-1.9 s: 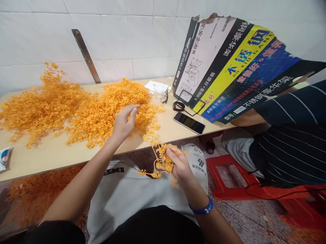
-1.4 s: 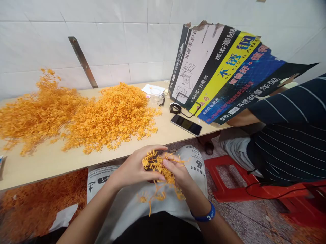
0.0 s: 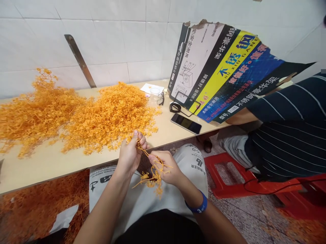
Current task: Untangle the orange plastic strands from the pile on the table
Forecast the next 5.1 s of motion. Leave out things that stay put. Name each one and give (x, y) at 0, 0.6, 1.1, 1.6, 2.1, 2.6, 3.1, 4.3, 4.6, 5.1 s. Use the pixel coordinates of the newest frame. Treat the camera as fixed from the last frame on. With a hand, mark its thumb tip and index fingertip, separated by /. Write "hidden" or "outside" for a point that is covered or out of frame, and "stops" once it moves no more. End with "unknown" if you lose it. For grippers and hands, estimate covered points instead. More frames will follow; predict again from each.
orange plastic sprig: (153, 173) (156, 165) (160, 163) (160, 157) (146, 149) (157, 152) (159, 158) (141, 151) (137, 154) (131, 164)
left hand: (140, 129)/(140, 140) (156, 131)/(153, 145) (132, 102)/(133, 107) (149, 117)/(151, 116) (146, 127)/(145, 136) (130, 115)/(133, 125) (155, 125)/(161, 128) (149, 151)/(144, 136) (132, 143)/(135, 140) (129, 140)/(127, 144)
right hand: (149, 155)/(158, 167) (149, 151)/(157, 161) (164, 140)/(161, 152) (158, 136)/(154, 142) (146, 142)/(146, 149) (155, 136)/(155, 143) (156, 130)/(155, 139) (145, 121)/(138, 130) (141, 133)/(135, 139) (141, 150)/(148, 161)

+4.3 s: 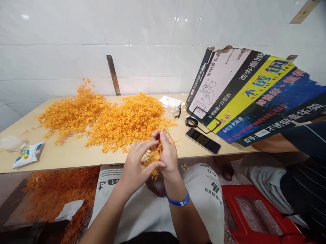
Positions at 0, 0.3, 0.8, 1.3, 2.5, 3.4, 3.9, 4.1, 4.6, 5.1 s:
orange plastic sprig: (154, 157) (150, 159) (144, 168) (154, 141) (155, 153) (157, 163) (159, 169) (177, 168) (174, 150) (173, 153)
left hand: (161, 159)/(159, 143) (147, 148)/(150, 146) (145, 144)/(142, 148) (155, 124)/(157, 122) (144, 149)/(142, 137) (142, 153)/(150, 146) (146, 150)/(145, 157) (123, 134)/(122, 140) (154, 121)/(155, 115) (153, 141)/(151, 139)
right hand: (162, 130)/(153, 137) (156, 140)/(149, 145) (155, 156)/(159, 169) (168, 140)/(161, 142) (166, 141)/(159, 144) (155, 154)/(149, 155) (154, 154)/(157, 169) (189, 148)/(180, 165) (177, 133)/(171, 143) (173, 138)/(169, 143)

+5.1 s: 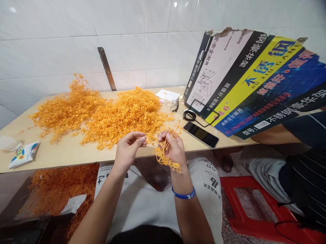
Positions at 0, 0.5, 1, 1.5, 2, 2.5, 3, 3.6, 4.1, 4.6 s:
orange plastic sprig: (166, 149) (151, 149) (151, 150) (154, 152) (157, 152) (164, 143) (165, 141) (167, 147) (165, 151) (194, 149)
left hand: (146, 137)/(145, 135) (142, 131)/(142, 127) (149, 146)/(149, 145) (148, 154)/(152, 164) (151, 156)/(158, 155) (156, 154)/(150, 156) (153, 149)/(157, 158) (161, 157)/(158, 170) (154, 161)/(153, 173) (155, 170)/(151, 183)
right hand: (166, 134)/(162, 138) (142, 148)/(142, 142) (152, 142)/(152, 137) (155, 139)/(156, 135) (156, 135)/(156, 136) (165, 133)/(166, 132) (170, 131)/(170, 133) (166, 138)/(168, 139) (166, 140)/(168, 144) (180, 139)/(182, 142)

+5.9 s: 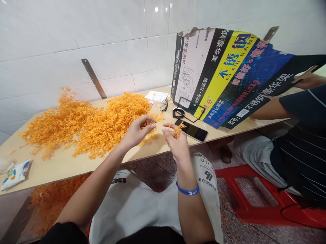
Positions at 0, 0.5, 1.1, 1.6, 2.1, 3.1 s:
orange plastic sprig: (175, 131) (175, 133) (172, 131) (172, 130) (164, 132) (164, 132)
left hand: (156, 124)/(155, 123) (149, 115)/(148, 122) (148, 115)/(150, 115) (156, 119)/(160, 114) (157, 120)/(157, 126) (148, 141)/(153, 139)
right hand: (163, 128)/(163, 127) (164, 129)/(163, 137) (164, 126)/(165, 132) (164, 127)/(162, 132) (157, 132)/(157, 139) (167, 128)/(161, 118)

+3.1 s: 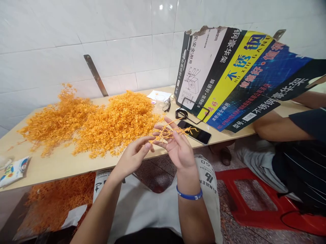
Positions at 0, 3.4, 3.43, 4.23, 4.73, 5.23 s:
orange plastic sprig: hidden hidden hidden (64, 139) (55, 111) (27, 66)
left hand: (153, 143)/(157, 140) outside/(26, 209) outside/(23, 183) (61, 132)/(64, 127) stops
right hand: (173, 130)/(166, 119) (58, 149)/(59, 145) (58, 148)/(59, 145) (65, 136)/(68, 137) (59, 107)/(62, 109) (45, 70)/(48, 71)

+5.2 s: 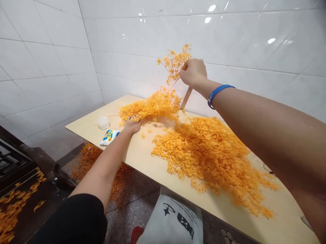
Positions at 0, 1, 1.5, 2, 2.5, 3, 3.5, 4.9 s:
orange plastic sprig: (175, 64) (173, 83) (179, 98) (180, 107) (174, 110) (199, 121) (187, 115) (224, 103)
left hand: (142, 121)/(143, 117) (165, 102)/(163, 104) (181, 104)/(183, 106) (185, 104)/(185, 108) (168, 99)/(169, 104) (169, 99)/(167, 103) (175, 92)/(178, 97) (173, 101)/(171, 102)
right hand: (185, 72)/(182, 73) (178, 90)/(178, 92) (199, 99)/(188, 87) (175, 117)/(176, 111) (184, 114)/(184, 115) (206, 120)/(212, 126) (202, 107)/(204, 90) (239, 113)/(232, 117)

